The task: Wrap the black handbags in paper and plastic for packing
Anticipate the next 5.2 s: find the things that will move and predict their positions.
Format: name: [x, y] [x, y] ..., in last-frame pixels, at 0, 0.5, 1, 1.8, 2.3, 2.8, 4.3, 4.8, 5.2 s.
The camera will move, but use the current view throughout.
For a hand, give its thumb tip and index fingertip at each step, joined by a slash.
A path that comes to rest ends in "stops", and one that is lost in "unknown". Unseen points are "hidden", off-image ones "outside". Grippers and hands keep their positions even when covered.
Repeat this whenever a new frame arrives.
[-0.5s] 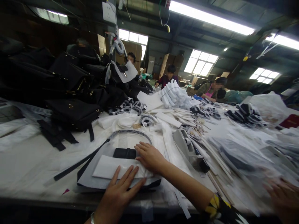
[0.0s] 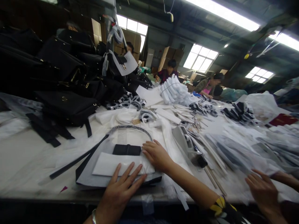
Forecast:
thin white paper strip: [147, 164] [147, 175] [148, 205] [145, 163] [146, 164] [148, 163] [147, 163] [145, 171] [146, 168]
right hand: [145, 153]/[142, 151] [153, 207]/[144, 202] outside [145, 164]/[147, 161] [173, 144]/[171, 143] [189, 139]/[188, 142] [170, 176]/[169, 177] [143, 169]/[143, 165] [142, 169]/[147, 154]

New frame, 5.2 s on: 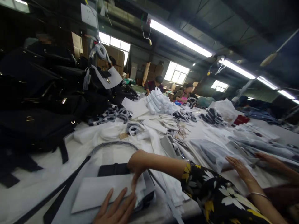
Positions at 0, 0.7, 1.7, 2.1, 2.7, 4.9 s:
black handbag with white paper wrapping: [105, 189] [107, 189] [112, 191] [105, 179] [111, 171] [110, 159]
thin white paper strip: [137, 191] [138, 188] [141, 195] [141, 162] [133, 164] [124, 151]
thin white paper strip: hidden hidden hidden hidden [158, 165] [119, 192]
right hand: [132, 193]/[137, 173] [131, 182]/[125, 161] unknown

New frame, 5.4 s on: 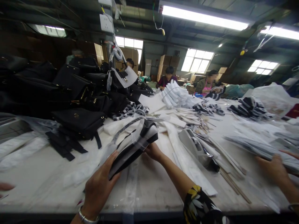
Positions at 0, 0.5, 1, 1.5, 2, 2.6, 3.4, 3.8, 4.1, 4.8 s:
black handbag with white paper wrapping: [132, 146] [143, 152] [147, 177] [141, 176] [141, 175] [142, 175] [142, 174] [147, 177] [149, 178] [149, 174]
thin white paper strip: [142, 141] [157, 153] [169, 179] stops
thin white paper strip: [133, 184] [130, 211] [132, 173] [133, 151] [134, 149] [130, 145] [131, 167] [131, 179] [132, 187] [135, 200]
left hand: [116, 169]/[115, 153] [125, 175]/[129, 162] [132, 196]/[146, 192] [133, 197]/[146, 190] [141, 199]/[149, 190] [140, 198]/[149, 190] [137, 198]/[149, 188] [138, 201]/[143, 190] [128, 204]/[134, 200] [127, 202]/[135, 193]
right hand: [143, 147]/[141, 145] [128, 210]/[124, 186] [148, 152]/[149, 155] [134, 141]/[136, 143] [141, 144]/[140, 134] [128, 139]/[130, 141] [133, 162]/[129, 161] [137, 184]/[127, 181] [138, 191]/[128, 189] outside

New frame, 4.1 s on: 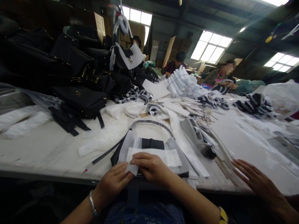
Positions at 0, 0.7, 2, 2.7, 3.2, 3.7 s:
thin white paper strip: [133, 162] [136, 173] [134, 174] [132, 193] [134, 188] [135, 186]
left hand: [129, 176]/[135, 173] [128, 174]/[136, 167] [129, 174]/[137, 167] [127, 174]/[137, 168] [126, 175]/[137, 169] [125, 175]/[137, 171]
right hand: [139, 166]/[130, 164] [144, 204]/[140, 199] [142, 198]/[134, 195] [139, 217]/[133, 217] [142, 196]/[133, 197] outside/[134, 223]

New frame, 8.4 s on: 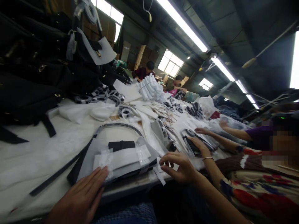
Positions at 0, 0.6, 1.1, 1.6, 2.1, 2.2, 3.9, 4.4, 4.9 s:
black handbag with white paper wrapping: [117, 159] [116, 159] [116, 156] [115, 158] [118, 160] [119, 160] hidden [130, 135] [132, 151]
left hand: [103, 190]/[109, 171] [95, 188]/[109, 171] [98, 184]/[109, 172] [95, 185]/[108, 173] stops
right hand: [163, 169]/[161, 166] [106, 164]/[108, 158] [102, 162]/[107, 152] [103, 153]/[106, 146] [103, 160]/[102, 146] [102, 158]/[103, 148] [144, 120]/[141, 119] unknown

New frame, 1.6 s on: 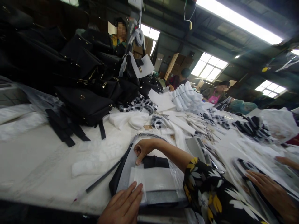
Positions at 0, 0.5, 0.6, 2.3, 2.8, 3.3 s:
black handbag with white paper wrapping: [149, 177] [153, 181] [154, 182] hidden [176, 164] [185, 195]
right hand: [138, 166]/[139, 157] [137, 175]/[136, 156] [137, 173]/[137, 159] [181, 136]/[176, 135] unknown

